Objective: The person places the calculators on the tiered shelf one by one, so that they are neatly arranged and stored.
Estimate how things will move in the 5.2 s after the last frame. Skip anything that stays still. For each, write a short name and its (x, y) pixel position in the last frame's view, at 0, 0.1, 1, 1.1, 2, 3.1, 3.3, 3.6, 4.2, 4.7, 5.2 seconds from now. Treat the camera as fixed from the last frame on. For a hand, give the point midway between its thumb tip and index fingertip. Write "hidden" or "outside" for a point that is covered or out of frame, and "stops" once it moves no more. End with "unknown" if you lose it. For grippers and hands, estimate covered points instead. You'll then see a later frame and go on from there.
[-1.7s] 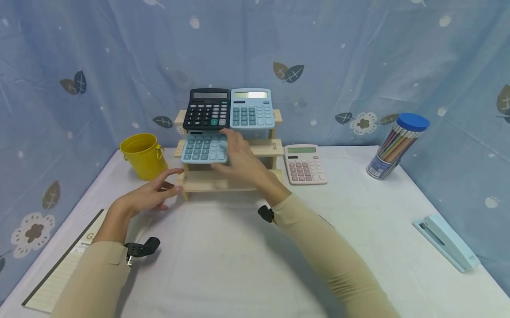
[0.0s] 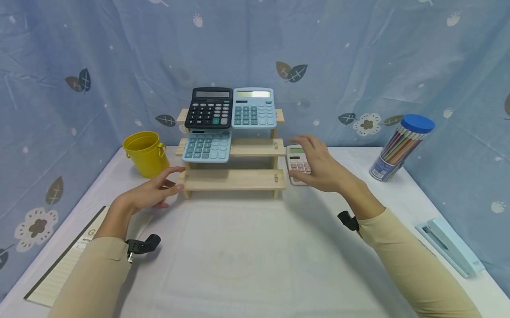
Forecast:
pink calculator: (305, 165) (305, 165) (305, 165) (305, 165) (307, 165) (308, 164) (311, 163) (314, 162) (309, 154) (311, 147) (295, 154)
right hand: (291, 157) (294, 156) (303, 151) (302, 150) (299, 153) (306, 156) (311, 155) (317, 152) (317, 145) (320, 138) (303, 149)

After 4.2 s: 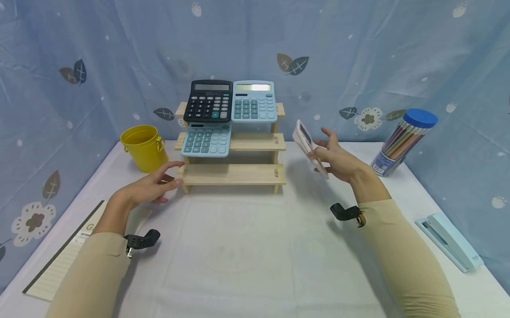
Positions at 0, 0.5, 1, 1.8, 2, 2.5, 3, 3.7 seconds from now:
pink calculator: (310, 149) (313, 142) (296, 149) (273, 150) (268, 148) (258, 147) (254, 142) (253, 143)
right hand: (318, 140) (321, 133) (304, 144) (275, 145) (271, 144) (262, 140) (256, 131) (254, 135)

